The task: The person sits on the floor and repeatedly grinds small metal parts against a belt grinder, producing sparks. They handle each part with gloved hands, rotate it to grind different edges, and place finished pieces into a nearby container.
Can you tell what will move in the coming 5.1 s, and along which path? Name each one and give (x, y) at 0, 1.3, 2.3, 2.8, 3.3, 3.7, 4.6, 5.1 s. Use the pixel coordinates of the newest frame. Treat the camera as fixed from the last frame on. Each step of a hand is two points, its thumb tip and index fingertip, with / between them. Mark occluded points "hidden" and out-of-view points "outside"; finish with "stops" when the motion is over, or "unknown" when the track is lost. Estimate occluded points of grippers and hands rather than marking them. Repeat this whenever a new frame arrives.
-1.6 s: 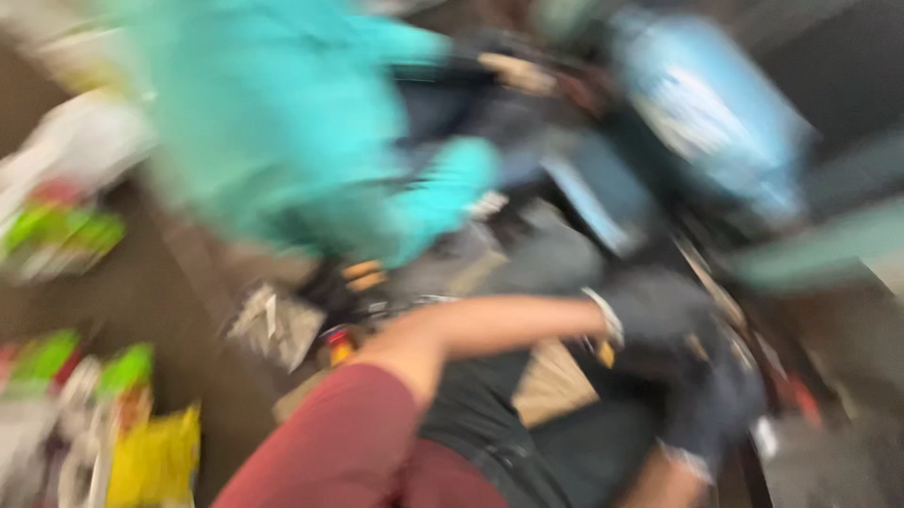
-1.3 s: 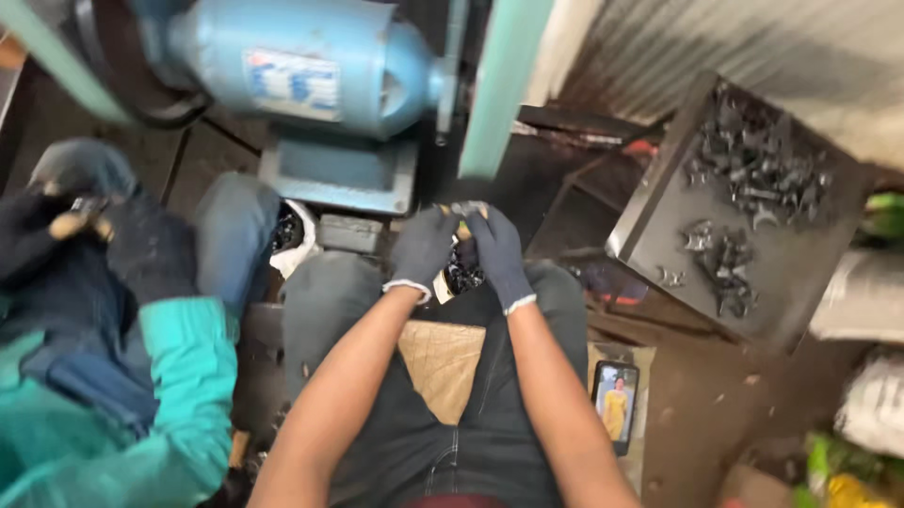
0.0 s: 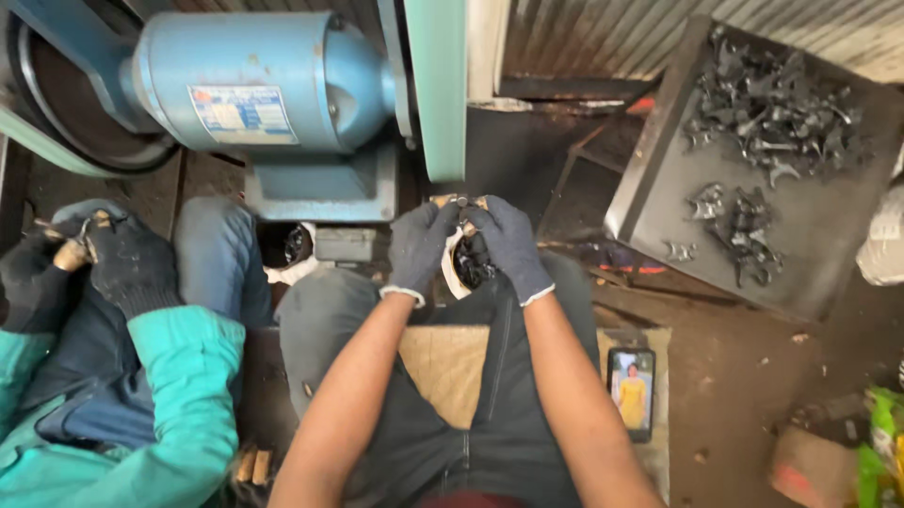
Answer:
small forked metal part: (460, 203) (463, 212) (470, 192) (458, 213) (458, 232) (450, 194) stops
left hand: (455, 207)/(454, 215) (444, 220)/(443, 208) (462, 202)/(459, 212) (453, 212)/(438, 220) (446, 229)/(454, 240) (439, 198)/(444, 207) (443, 193)/(433, 210) (444, 210)/(455, 211)
right hand: (473, 210)/(473, 207) (466, 218)/(460, 215) (482, 187)/(479, 191) (463, 229)/(474, 207) (453, 260)/(444, 221) (446, 199)/(439, 198) (451, 222)/(445, 192) (445, 202)/(439, 194)

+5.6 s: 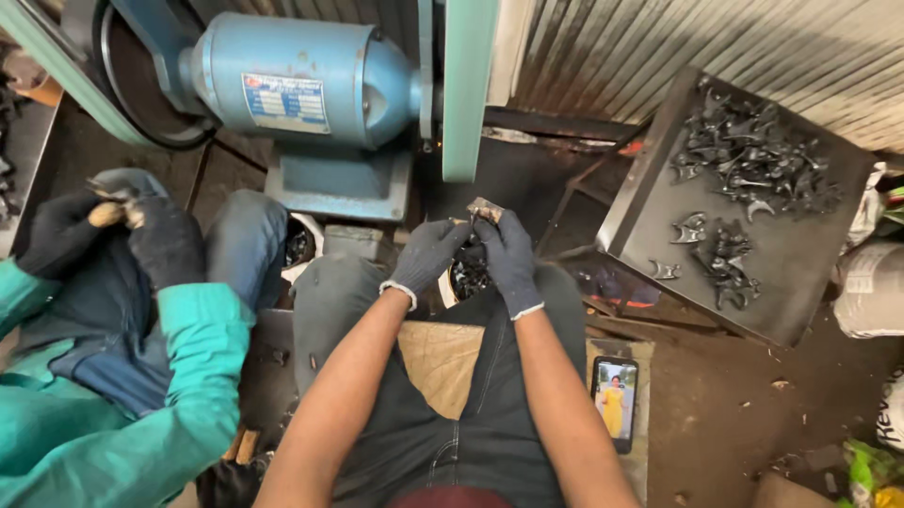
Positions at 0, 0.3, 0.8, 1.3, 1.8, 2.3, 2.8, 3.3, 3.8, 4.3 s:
small forked metal part: (468, 223) (475, 200) (472, 231) (480, 234) (481, 238) (474, 207) hidden hidden hidden hidden
small forked metal part: (665, 270) (665, 270) (665, 270) (665, 270) (665, 270) (665, 270) (665, 270) (665, 270) (648, 251) hidden
left hand: (466, 225)/(461, 235) (468, 213)/(478, 214) (463, 214)/(472, 215) (477, 242)/(478, 217) (474, 245)/(477, 225) (466, 212)/(454, 230) (463, 230)/(447, 241) (508, 262)/(495, 264) (517, 328)/(526, 312) (514, 270)/(507, 249)
right hand: (478, 224)/(480, 205) (488, 193)/(489, 179) (482, 228)/(482, 211) (484, 242)/(488, 234) (484, 246)/(487, 233) (483, 218)/(478, 222) (533, 235)/(532, 225) (671, 256)/(692, 247) (646, 252)/(671, 245) (501, 273)/(511, 235)

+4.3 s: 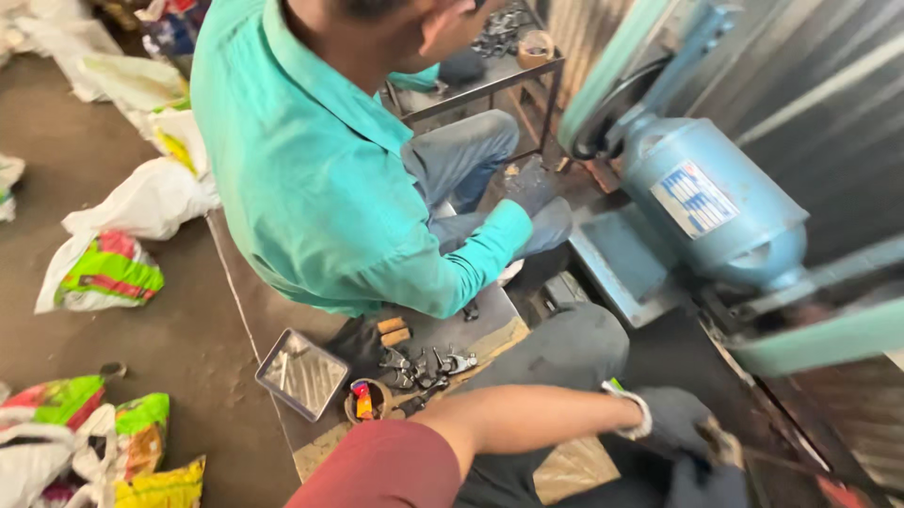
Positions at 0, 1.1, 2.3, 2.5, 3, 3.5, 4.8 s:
small forked metal part: hidden (735, 371) (771, 393) (791, 426) (756, 386) (757, 396) (744, 379)
left hand: (722, 474)/(722, 452) (702, 363)/(668, 363) (736, 394)/(700, 391) (737, 417)/(704, 404) (718, 382)/(709, 389) (723, 387)/(695, 390) (705, 370)/(685, 370)
right hand: (714, 463)/(756, 450) (701, 379)/(692, 374) (745, 408)/(741, 399) (754, 432)/(760, 424) (723, 398)/(716, 394) (711, 405)/(703, 401) (716, 384)/(709, 383)

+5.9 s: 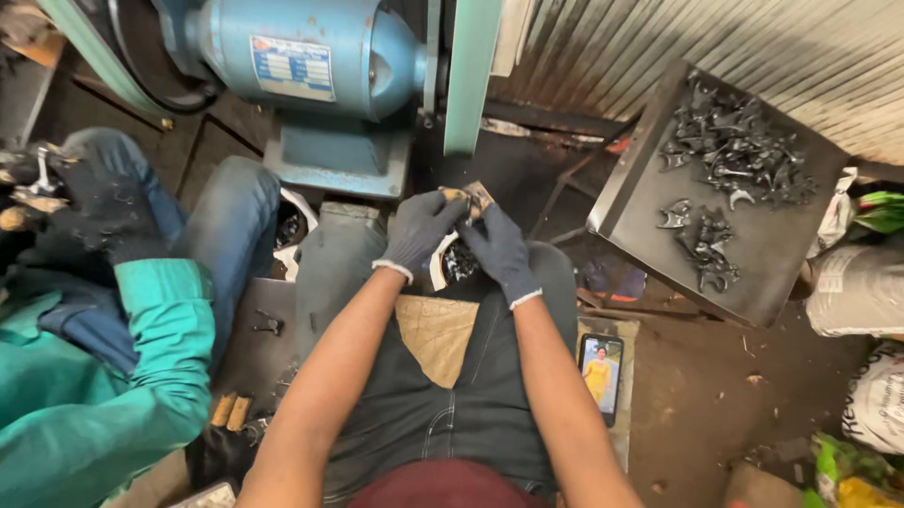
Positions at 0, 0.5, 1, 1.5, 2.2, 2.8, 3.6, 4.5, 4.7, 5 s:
small forked metal part: (470, 205) (467, 201) (458, 184) (454, 183) (455, 187) (469, 199) hidden hidden hidden hidden
small forked metal part: hidden hidden hidden hidden hidden hidden hidden hidden (667, 224) (462, 240)
left hand: (460, 202)/(453, 205) (453, 205)/(459, 214) (450, 193)/(453, 197) (446, 190)/(448, 197) (443, 203)/(453, 211) (461, 204)/(455, 217) (456, 218)/(442, 225) (470, 269)/(457, 267) (479, 265)/(482, 257) (474, 253)/(480, 241)
right hand: (462, 224)/(474, 195) (458, 221)/(456, 191) (455, 191)/(448, 184) (450, 198)/(446, 185) (450, 197)/(444, 192) (474, 205)/(478, 187) (555, 196)/(555, 187) (646, 229)/(678, 218) (656, 213)/(678, 205) (486, 249)/(491, 231)

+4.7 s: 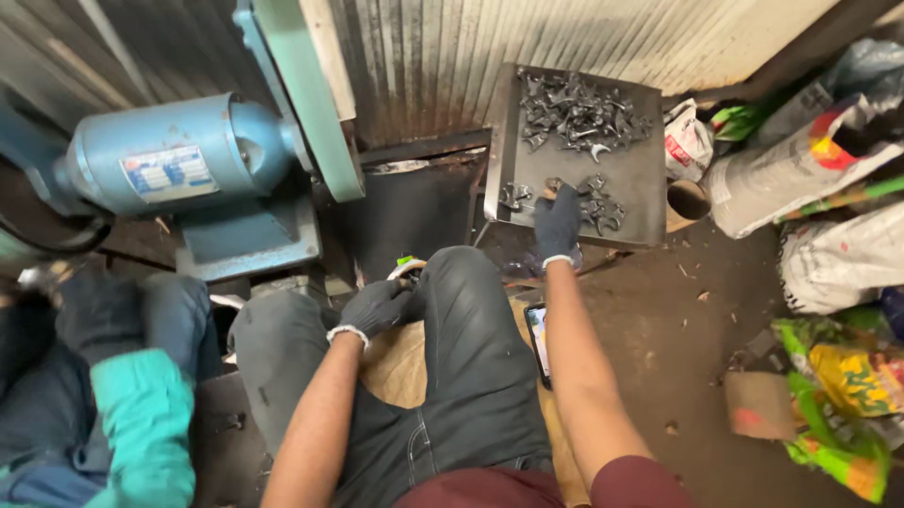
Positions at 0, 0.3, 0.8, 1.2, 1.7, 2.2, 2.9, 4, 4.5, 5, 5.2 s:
small forked metal part: (551, 195) (386, 272) (400, 264) (370, 243) (374, 228) (356, 228) (380, 237) (375, 220) (371, 235) (363, 230) (361, 227)
left hand: (409, 289)/(411, 282) (402, 281)/(405, 268) (398, 268)/(382, 244) (360, 240)/(349, 255) (370, 226)/(370, 243) (356, 231)/(352, 251) (372, 237)/(361, 252) (373, 231)/(371, 229) (358, 239)/(357, 226) (353, 233)/(353, 248) (355, 231)/(354, 244)
right hand: (539, 189)/(552, 177) (407, 271)/(406, 254) (404, 268)/(397, 267) (370, 236)/(369, 240) (387, 229)/(388, 228) (373, 233)/(367, 231) (386, 246)/(388, 242) (385, 228)/(386, 234) (379, 241)/(377, 243) (370, 237)/(366, 240) (370, 230)/(369, 234)

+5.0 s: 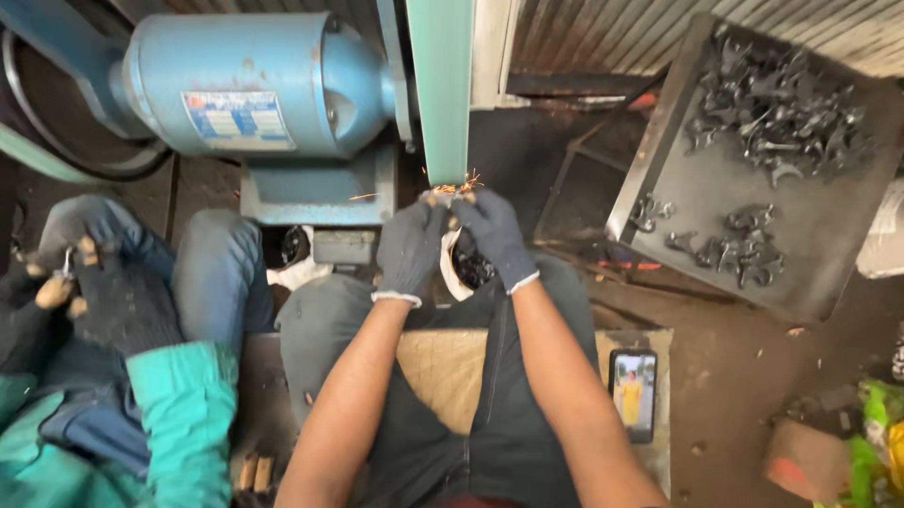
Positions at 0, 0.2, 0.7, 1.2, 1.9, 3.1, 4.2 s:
small forked metal part: (451, 198) (449, 193) (472, 195) (461, 215) (455, 218) (446, 193) (469, 215)
left hand: (440, 203)/(435, 215) (442, 199)/(436, 209) (463, 202)/(459, 216) (455, 226)/(444, 227) (446, 227)/(457, 231) (440, 196)/(434, 207) (461, 224)/(455, 238)
right hand: (457, 208)/(451, 209) (459, 201)/(456, 202) (481, 192)/(477, 195) (466, 241)/(476, 209) (447, 244)/(441, 216) (446, 215)/(442, 193) (474, 215)/(477, 200)

